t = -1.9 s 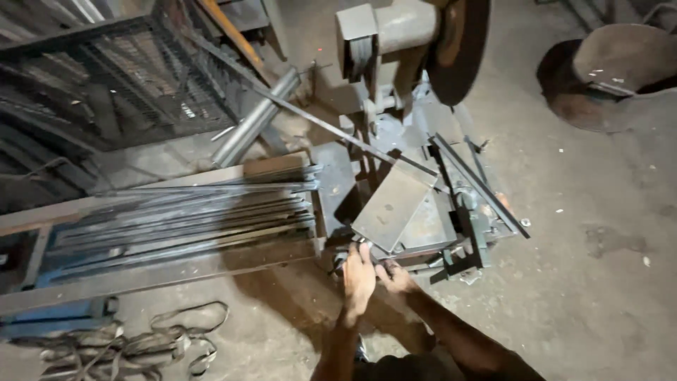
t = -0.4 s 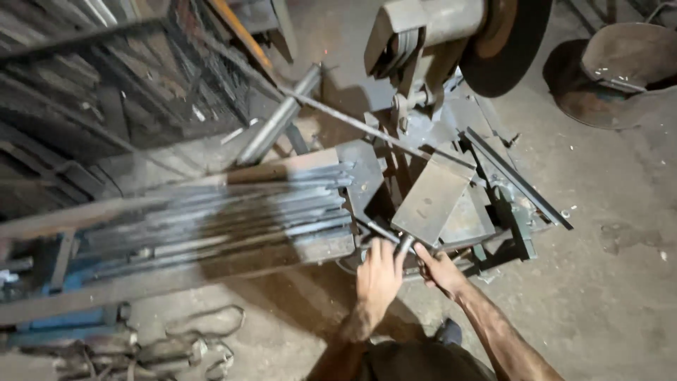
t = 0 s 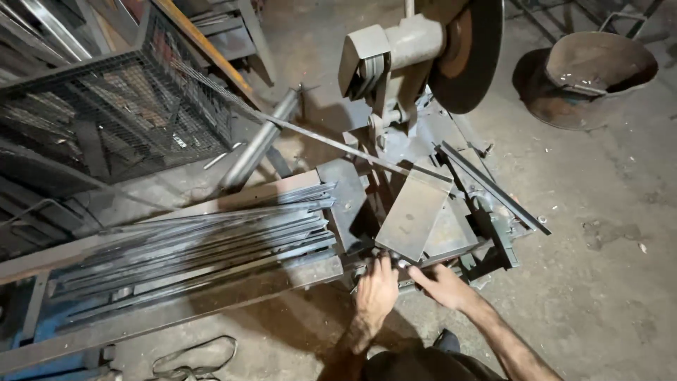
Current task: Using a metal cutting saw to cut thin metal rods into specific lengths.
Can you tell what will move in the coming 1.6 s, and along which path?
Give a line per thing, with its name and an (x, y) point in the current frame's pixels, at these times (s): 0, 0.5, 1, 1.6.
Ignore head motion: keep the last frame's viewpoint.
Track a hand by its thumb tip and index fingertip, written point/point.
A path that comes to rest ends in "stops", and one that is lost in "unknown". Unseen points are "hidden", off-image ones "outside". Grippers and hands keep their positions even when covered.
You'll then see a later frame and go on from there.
left hand: (396, 267)/(383, 255) (384, 257)/(382, 275) (388, 256)/(371, 255) (392, 266)/(382, 260)
right hand: (411, 274)/(422, 292) (407, 273)/(409, 262) (400, 266)/(417, 279) (418, 262)/(431, 284)

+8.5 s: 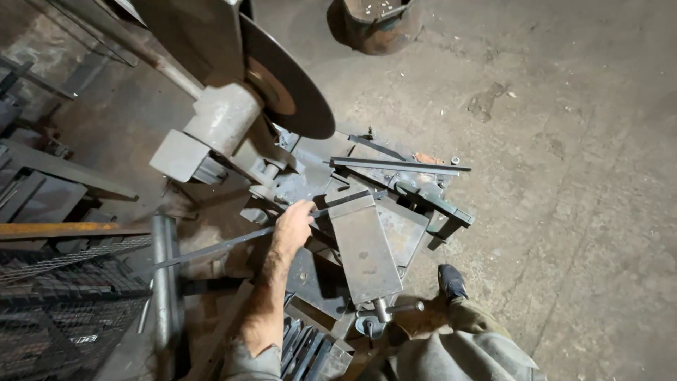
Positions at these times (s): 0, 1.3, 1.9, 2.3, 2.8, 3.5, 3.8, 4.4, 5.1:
steel vise T-handle: (383, 311) (381, 320) (392, 317) (386, 325) (383, 323) (389, 319) (388, 317) (380, 324) (388, 326)
long thin flat metal bar: (252, 235) (273, 235) (273, 236) (275, 237) (277, 236) (278, 235) (278, 235) (282, 233) (276, 234)

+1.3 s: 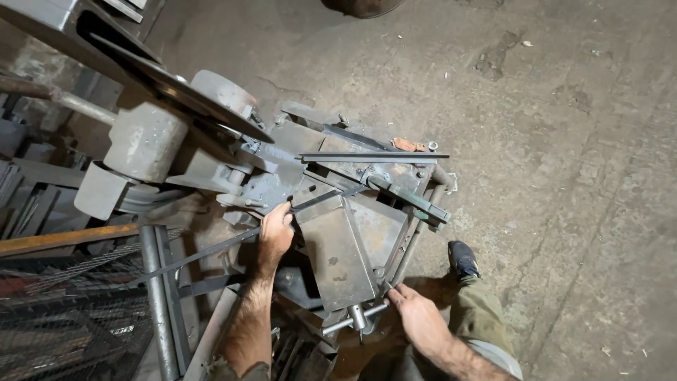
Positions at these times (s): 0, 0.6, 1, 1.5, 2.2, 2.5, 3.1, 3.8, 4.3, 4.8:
right hand: (400, 306)/(393, 291) (361, 316)/(362, 320) (376, 311)/(380, 319) (345, 333)/(378, 320) (382, 305)/(402, 288) (377, 317)/(395, 302) (345, 333)/(375, 318) (359, 323)/(362, 316) (379, 307)/(380, 310) (364, 280)/(368, 242)

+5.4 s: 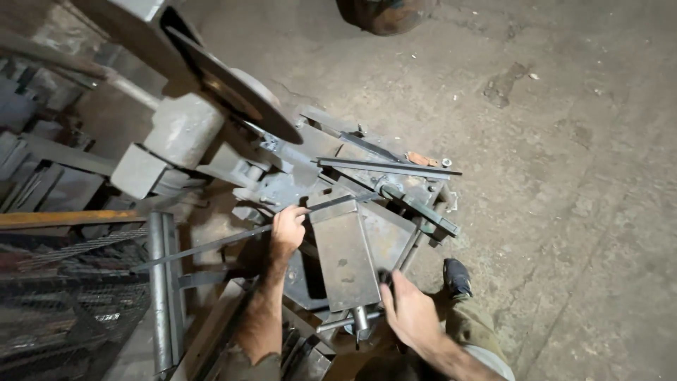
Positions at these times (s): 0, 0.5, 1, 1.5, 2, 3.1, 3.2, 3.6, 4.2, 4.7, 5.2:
short dark metal bar: (388, 167) (388, 167) (388, 167) (388, 167) (388, 167) (373, 167) (371, 163) (368, 157) (404, 163) (413, 159) (408, 156)
gray chop saw head with cutting disc and lever: (203, 93) (203, 93) (203, 93) (203, 93) (203, 93) (203, 93) (203, 93) (215, 78) (297, 138) (297, 151) (297, 148)
left hand: (300, 216)/(304, 209) (302, 219)/(307, 213) (302, 306)/(321, 308) (291, 327)/(314, 333) (300, 326)/(323, 326) (245, 297)/(228, 291) (85, 230)/(57, 218) outside outside/(501, 357) (525, 375)/(448, 320) (432, 290)/(372, 299)
right hand: (383, 287)/(391, 282) (410, 315)/(412, 318) (405, 317)/(410, 313) (393, 320)/(396, 314) (386, 324)/(392, 318) (439, 189)/(436, 161) (419, 177)/(419, 150) (404, 160)/(417, 152) (454, 153)/(463, 154) (455, 156)/(461, 158) (450, 165)/(452, 161)

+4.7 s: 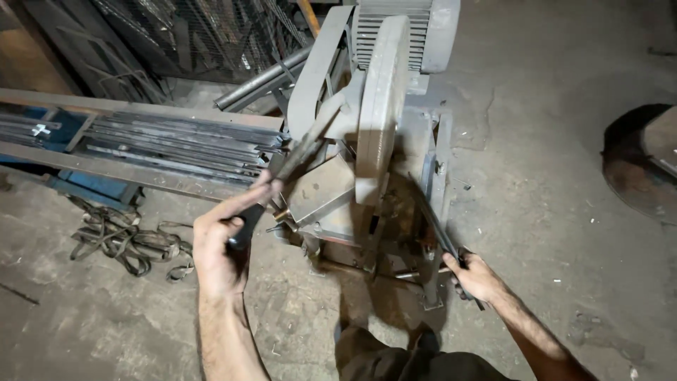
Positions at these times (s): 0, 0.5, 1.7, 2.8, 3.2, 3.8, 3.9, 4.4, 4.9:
short dark metal bar: (444, 239) (445, 233) (438, 230) (446, 240) (433, 219) (437, 220) (441, 220) (434, 218) (435, 217)
gray chop saw head with cutting disc and lever: (377, 101) (390, 109) (386, 109) (393, 121) (392, 111) (395, 110) stops
left hand: (240, 226)/(264, 188) (286, 191)/(274, 162) (309, 205)/(280, 214) (320, 218)/(285, 222) (299, 219)/(277, 219) (304, 216)/(281, 217) (308, 215)/(283, 218) (324, 207)/(287, 215) (322, 208)/(287, 220)
right hand: (446, 258)/(449, 269) (435, 256)/(444, 261) (451, 259)/(453, 242) (456, 258)/(457, 236) (464, 242)/(453, 222) (470, 242)/(456, 221) (469, 239)/(460, 218) (462, 235)/(450, 215) (462, 232)/(450, 211)

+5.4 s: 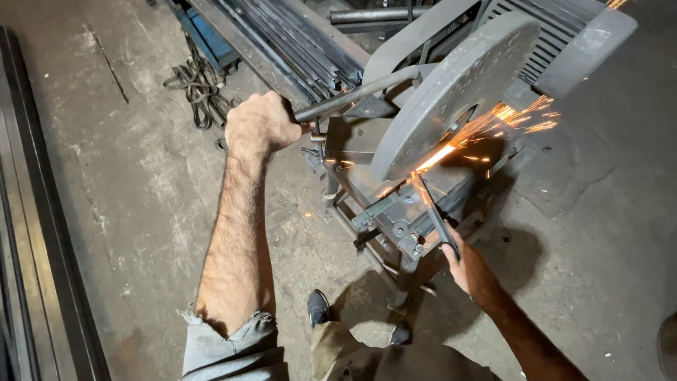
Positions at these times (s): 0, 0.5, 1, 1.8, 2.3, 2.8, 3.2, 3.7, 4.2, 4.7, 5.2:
left hand: (312, 128)/(277, 120) (314, 132)/(280, 132) (318, 135)/(284, 135) (320, 133)/(280, 138) (319, 135)/(284, 139) stops

